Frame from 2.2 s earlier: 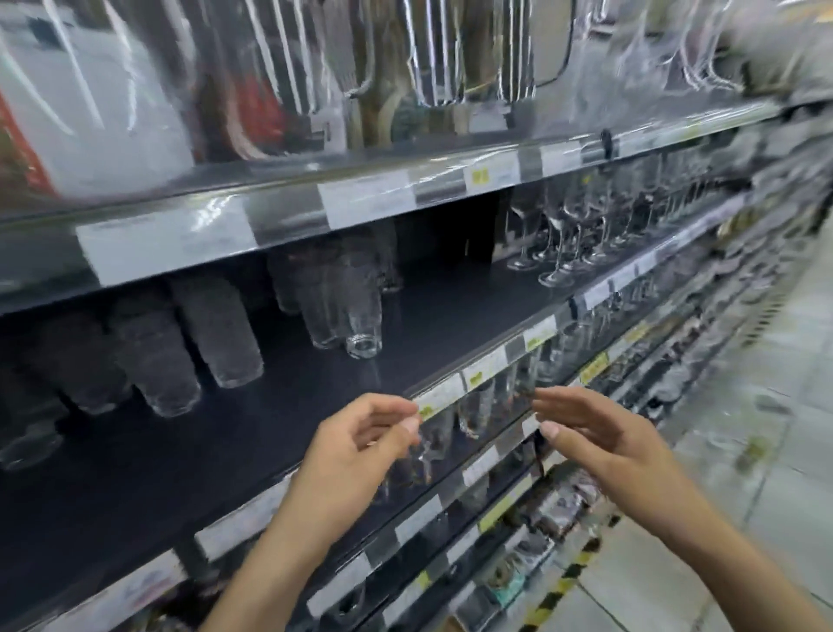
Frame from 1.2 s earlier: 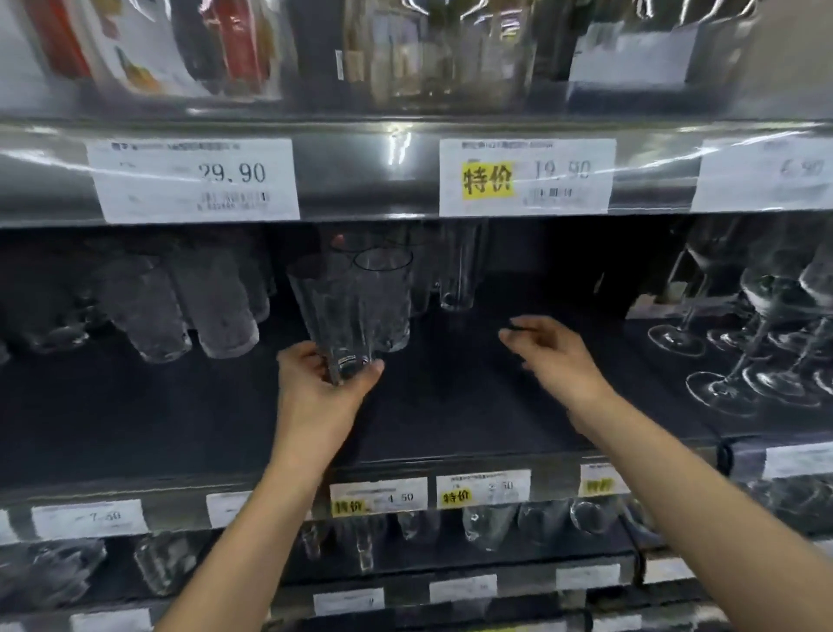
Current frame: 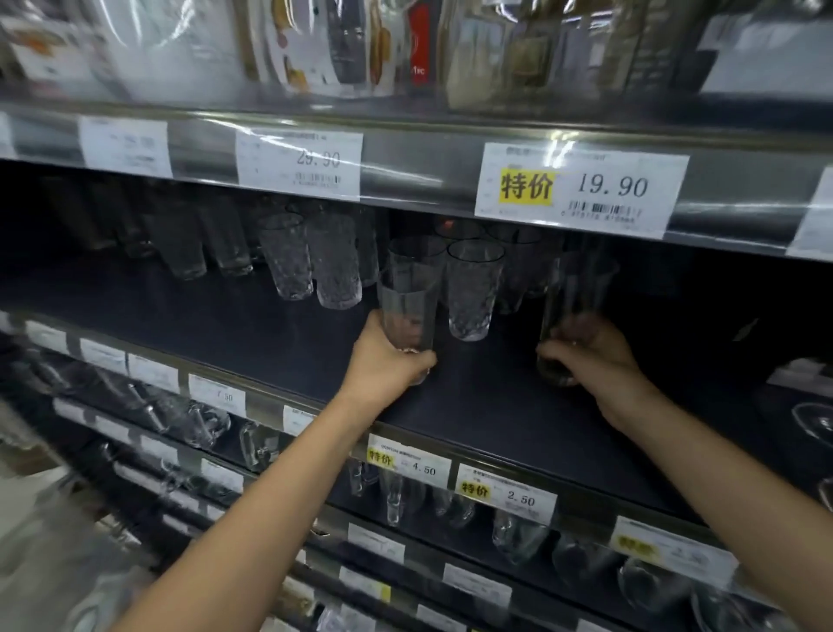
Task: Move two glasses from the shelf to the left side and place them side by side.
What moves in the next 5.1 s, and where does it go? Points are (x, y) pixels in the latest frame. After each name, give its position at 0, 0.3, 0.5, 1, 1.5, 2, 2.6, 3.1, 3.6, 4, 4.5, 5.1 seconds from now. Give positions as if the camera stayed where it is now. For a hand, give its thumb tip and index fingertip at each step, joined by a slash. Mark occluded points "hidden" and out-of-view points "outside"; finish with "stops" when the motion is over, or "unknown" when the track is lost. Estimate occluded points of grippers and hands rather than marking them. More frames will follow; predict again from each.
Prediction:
clear octagonal glass: (409, 322) (322, 354) (196, 398) outside outside outside outside outside outside outside outside outside
clear cylindrical glass: (573, 321) (507, 363) (403, 410) (77, 437) outside (48, 270) (47, 240) (74, 231) (89, 229) (96, 228) (99, 226) (86, 221)
left hand: (429, 358)/(406, 332) (361, 384)/(327, 347) (261, 424)/(210, 384) outside outside outside outside outside outside outside outside outside
right hand: (539, 349)/(555, 334) (471, 390)/(483, 355) (354, 458)/(379, 402) (46, 497)/(72, 428) outside (31, 297)/(55, 269) (30, 256)/(60, 233) (53, 251)/(84, 231) (72, 248)/(99, 232) (74, 245)/(118, 233) (80, 247)/(116, 233) (69, 251)/(113, 241)

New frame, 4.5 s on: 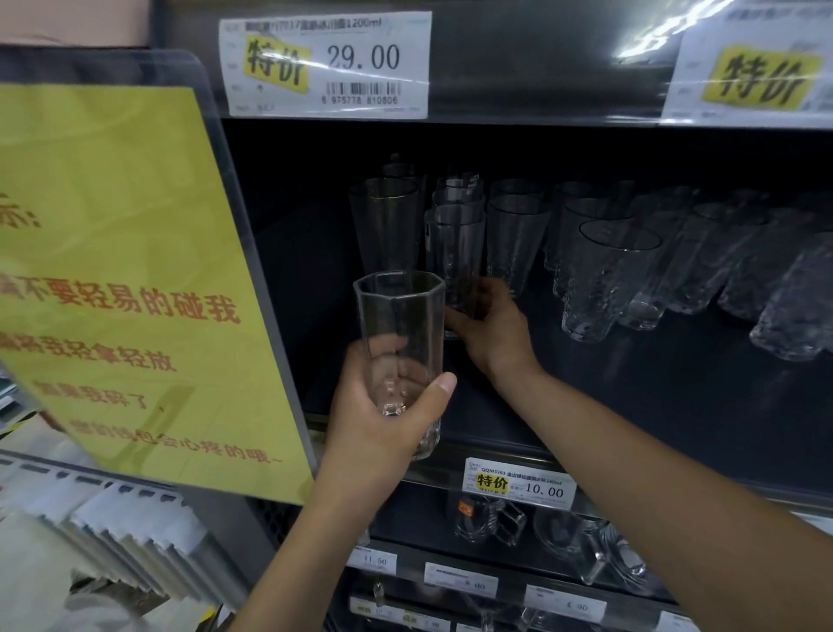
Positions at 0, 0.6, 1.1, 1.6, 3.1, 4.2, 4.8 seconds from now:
clear octagonal glass: (401, 362) (413, 366) (659, 373) (727, 349) (672, 302) stops
left hand: (450, 375)/(411, 341) (469, 380)/(424, 339) (724, 388)/(666, 353) (786, 362)/(714, 332) (689, 343)/(649, 331) (690, 342)/(661, 348) (817, 383)/outside
right hand: (437, 307)/(466, 279) (451, 319)/(480, 292) (773, 400)/(760, 378) outside/(807, 391) outside/(814, 393) outside/(813, 394) outside

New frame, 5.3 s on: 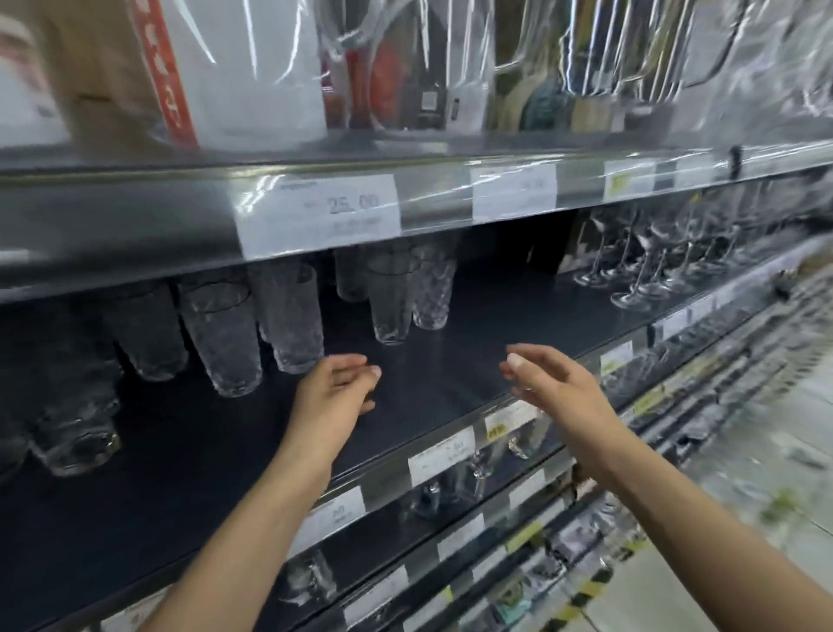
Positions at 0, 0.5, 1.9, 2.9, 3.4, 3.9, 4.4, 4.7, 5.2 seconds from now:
gold-rimmed textured glass: (391, 297) (393, 293) (287, 420) outside outside outside outside outside outside
dark-rimmed patterned glass: (433, 287) (432, 286) (418, 344) (174, 439) (171, 404) (163, 380) (158, 373) (157, 369) (154, 364)
left hand: (375, 369)/(371, 360) (423, 322)/(368, 308) (346, 431)/(273, 399) outside outside outside outside outside outside
right hand: (508, 360)/(502, 351) (452, 308)/(460, 297) (403, 368)/(396, 340) (81, 483)/(146, 412) (86, 453)/(162, 395) (104, 420)/(162, 390) (116, 411)/(181, 381) (124, 402)/(182, 383) (136, 392)/(182, 393)

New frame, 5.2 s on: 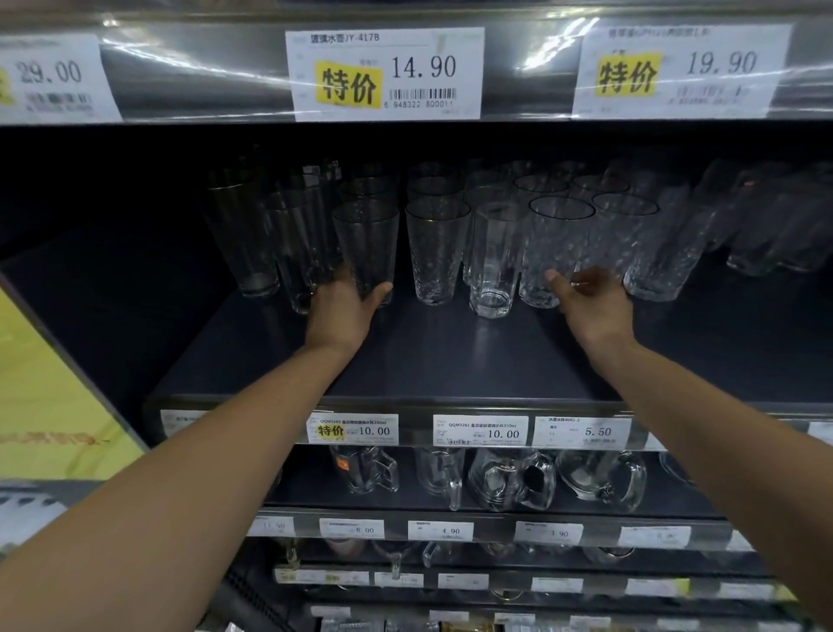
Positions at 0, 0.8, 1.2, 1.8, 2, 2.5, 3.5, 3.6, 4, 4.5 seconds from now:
left hand: (387, 278)/(351, 262) (388, 276)/(350, 276) (388, 275)/(352, 274) (387, 275)/(354, 272) (388, 279)/(362, 277) (392, 307)/(397, 315) outside outside outside outside/(823, 232)
right hand: (547, 268)/(567, 282) (552, 262)/(565, 278) (551, 264)/(565, 278) (549, 267)/(566, 279) (550, 268)/(566, 279) (573, 304)/(573, 304) outside outside outside outside

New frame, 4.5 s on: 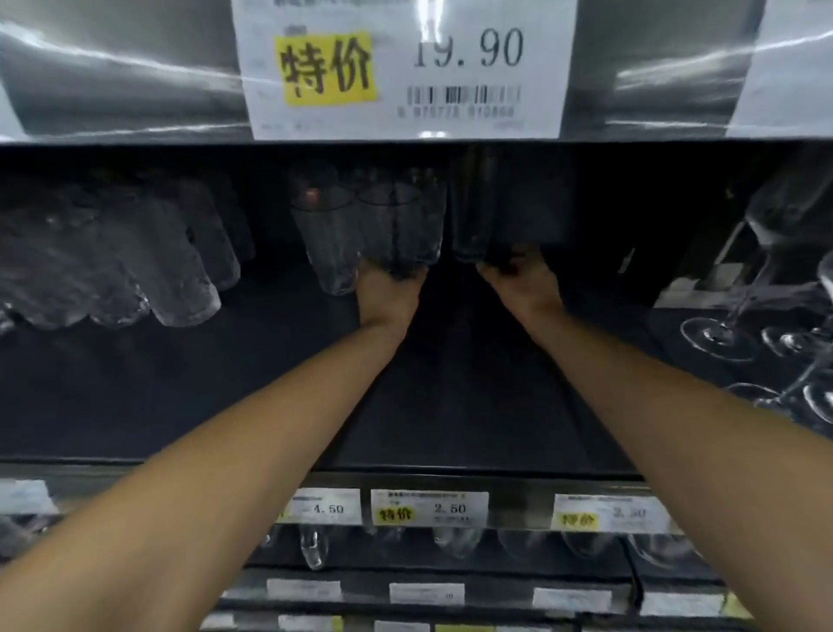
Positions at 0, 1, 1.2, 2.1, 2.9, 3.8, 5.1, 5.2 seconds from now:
gold-rimmed hammered glass: (389, 235) (402, 238) (412, 260) outside hidden outside outside outside
tall gold-rimmed glass: (472, 208) (489, 219) (503, 242) (153, 600) outside outside outside outside
left hand: (420, 262)/(395, 248) (435, 258)/(383, 247) (448, 287)/(398, 259) outside outside outside outside outside
right hand: (477, 257)/(508, 244) (462, 238)/(489, 223) (474, 266)/(507, 246) outside/(149, 506) outside outside outside outside

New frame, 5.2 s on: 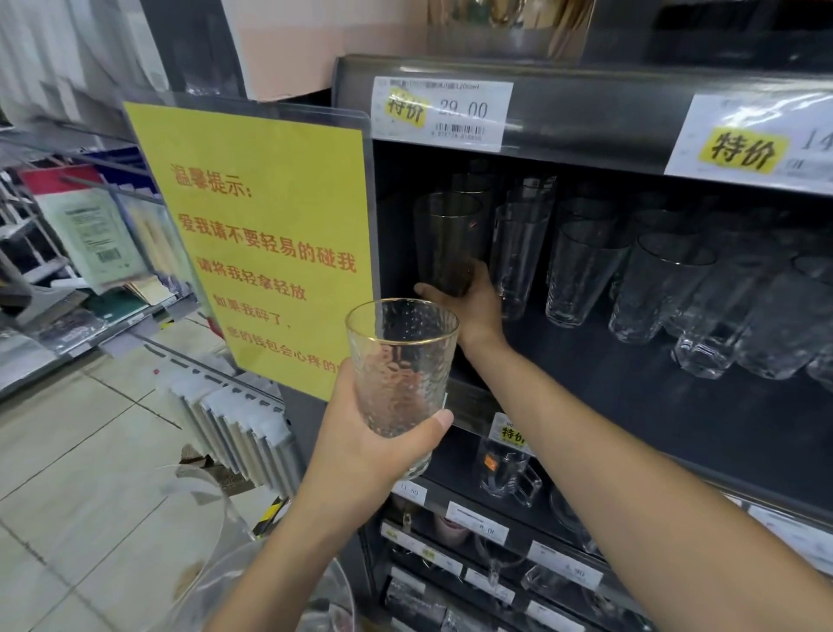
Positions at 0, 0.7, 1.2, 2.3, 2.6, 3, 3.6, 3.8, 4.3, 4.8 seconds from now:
gold-rimmed hammered glass: (402, 383) (411, 393) (441, 396) (654, 347) (657, 338) (658, 330) (664, 327) (659, 327) (660, 327) (670, 328)
left hand: (449, 417)/(406, 360) (459, 430)/(416, 369) (495, 439)/(451, 372) (698, 380)/(648, 331) (688, 380)/(645, 323) (686, 371)/(648, 321) (698, 368)/(640, 323) (681, 365)/(640, 323) (687, 366)/(638, 321) (664, 378)/(632, 347)
right hand: (416, 286)/(455, 261) (416, 287)/(452, 263) (438, 315)/(459, 297) (758, 456)/(738, 419) (778, 464)/(738, 418) (777, 463)/(739, 419) (776, 462)/(739, 419) (776, 463)/(740, 420) (775, 462)/(740, 417) (755, 457)/(739, 426)

